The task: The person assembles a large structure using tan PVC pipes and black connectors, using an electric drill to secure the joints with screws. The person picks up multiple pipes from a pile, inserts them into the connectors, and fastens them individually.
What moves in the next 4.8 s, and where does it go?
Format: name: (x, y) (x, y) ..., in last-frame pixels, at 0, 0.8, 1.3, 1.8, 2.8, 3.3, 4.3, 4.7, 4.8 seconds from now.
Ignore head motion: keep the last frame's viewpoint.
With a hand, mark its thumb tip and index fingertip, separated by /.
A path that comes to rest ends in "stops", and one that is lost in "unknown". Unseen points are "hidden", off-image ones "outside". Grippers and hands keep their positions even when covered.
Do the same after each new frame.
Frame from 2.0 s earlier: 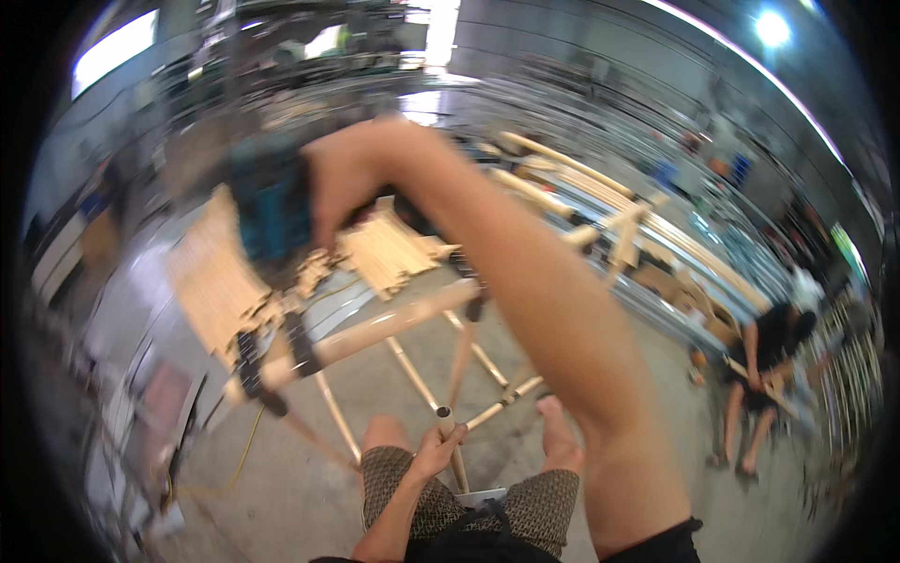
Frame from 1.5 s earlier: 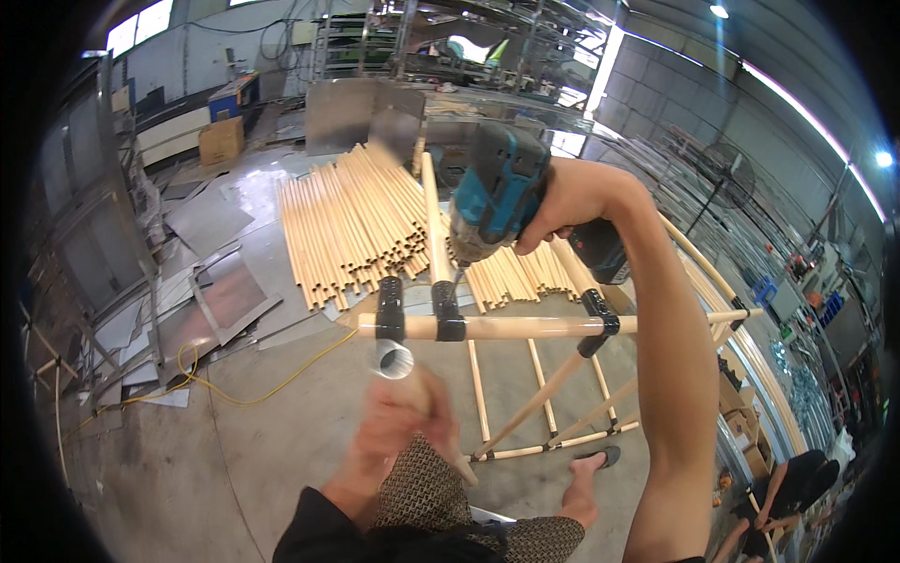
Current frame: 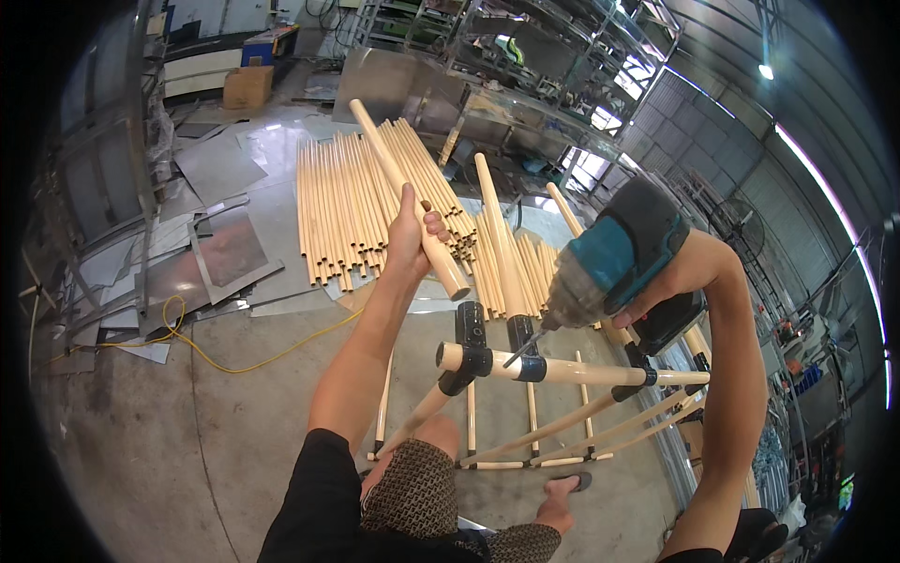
teal and black cordless drill: (622, 260) (598, 231) (588, 228) (587, 230) (584, 228) (594, 233) (687, 153) (776, 431) (730, 482)
short tan PVC pipe: (411, 201) (463, 230) (463, 233) (468, 225) (468, 231) (468, 231) (439, 220) (414, 205) (416, 186)
left hand: (405, 184)/(426, 204) (476, 226)/(478, 242) (474, 230)/(478, 243) (476, 226)/(486, 238) (474, 230)/(481, 240) (472, 231)/(481, 243) (452, 226)/(469, 238) (423, 224)/(443, 236) (394, 229)/(408, 237)
right hand: (628, 322)/(614, 276) (589, 304)/(591, 257) (598, 304)/(599, 272) (596, 296)/(581, 250) (592, 292)/(577, 233) (597, 299)/(575, 237) (661, 244)/(652, 199) (746, 438)/(752, 430) (719, 475)/(721, 476)

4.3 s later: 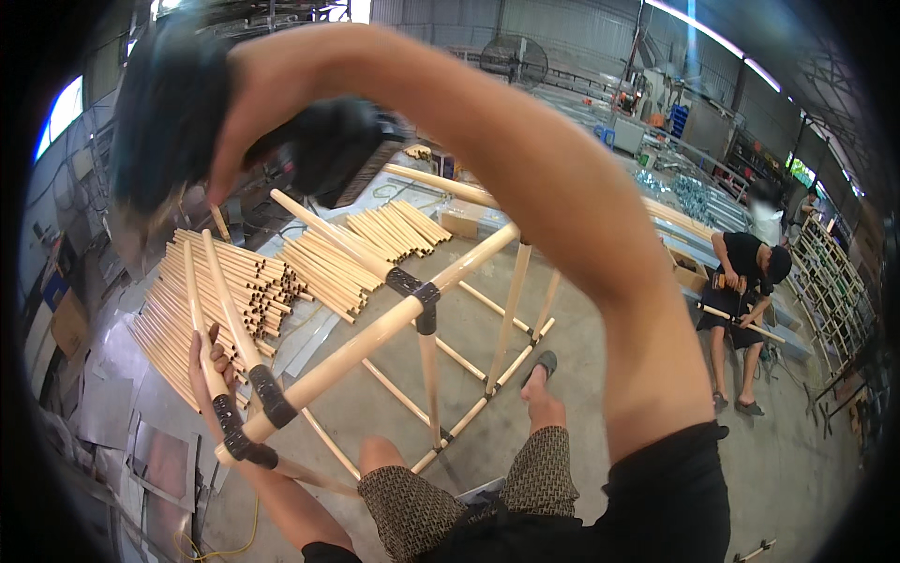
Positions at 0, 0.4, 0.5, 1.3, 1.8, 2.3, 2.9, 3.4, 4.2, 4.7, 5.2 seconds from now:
teal and black cordless drill: (190, 127) (638, 205) (645, 275) (623, 373) (635, 338) (642, 293) (623, 285) (585, 275) (555, 267) (555, 262) (585, 226)
tan pipe frame with black connectors: (408, 345) (408, 345) (408, 345) (408, 345) (432, 303) (431, 301) (447, 311) (459, 300) (478, 309) (466, 319) (459, 319)
short tan PVC pipe: (200, 324) (174, 336) (162, 323) (162, 323) (214, 289) (210, 286) (228, 273) (251, 256) (262, 241) (239, 267) (235, 270)
left hand: (192, 333)/(214, 324) (172, 359)/(194, 348) (155, 390)/(173, 378) (503, 259)/(483, 248) (559, 176)/(539, 172) (547, 181)/(524, 178) (541, 181)/(519, 187) (546, 183)/(535, 193) (552, 181)/(545, 188) (538, 188)/(527, 196) (540, 183)/(526, 189)
right hand: (235, 226)/(214, 190) (606, 239)/(608, 225) (626, 277)/(631, 274) (616, 375)/(619, 373) (632, 347)/(634, 346) (639, 294)/(637, 297) (622, 288)/(625, 280) (583, 279)/(585, 271) (560, 274)/(558, 264) (560, 273)/(558, 265) (546, 220)/(544, 221)

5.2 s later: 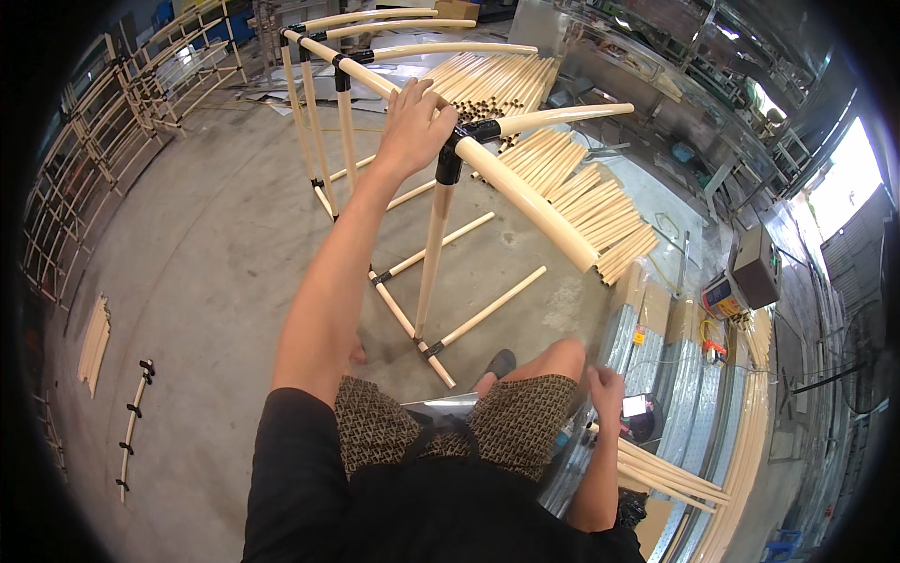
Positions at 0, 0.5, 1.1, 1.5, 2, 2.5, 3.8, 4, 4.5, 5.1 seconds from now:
tan pipe frame with black connectors: (387, 176) (385, 172) (363, 181) (339, 167) (340, 162) (338, 146) (472, 131) (451, 121) (426, 169) (335, 122)
short tan PVC pipe: (368, 15) (347, 17) (316, 21) (294, 25) (306, 13) outside hidden hidden hidden hidden
left hand: (449, 112)/(441, 105) (458, 130)/(433, 123) (422, 83)/(429, 103) (394, 75)/(404, 97) (364, 80)/(376, 96) (390, 89)/(390, 109) (491, 286)/(478, 286) (454, 289)/(448, 281) (347, 335)/(347, 320) (216, 358)/(223, 346)
right hand: (591, 370)/(595, 375) (574, 263)/(570, 254) (507, 192)/(511, 198) (453, 160)/(453, 188) (398, 159)/(414, 196) (431, 180)/(431, 200) (432, 422)/(440, 406) (423, 433)/(428, 413) (627, 180)/(647, 164) (490, 166)/(514, 152)

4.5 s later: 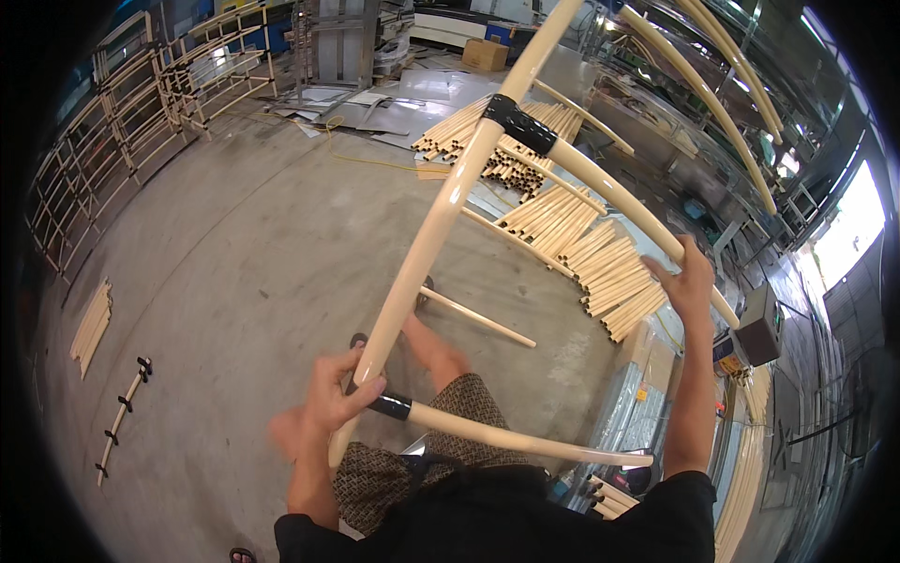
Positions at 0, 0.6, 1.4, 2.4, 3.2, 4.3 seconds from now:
tan pipe frame with black connectors: (464, 225) (371, 175) (271, 190) (211, 257) (208, 342) (286, 150)
left hand: (380, 385)/(378, 369) (235, 385)/(241, 372) (282, 496)/(246, 463) outside outside (226, 387)/(227, 396)
right hand: (654, 256)/(674, 242) (547, 250)/(572, 241) (168, 204)/(171, 186) (341, 317)/(336, 301) (480, 304)/(488, 294) (474, 246)/(479, 239)

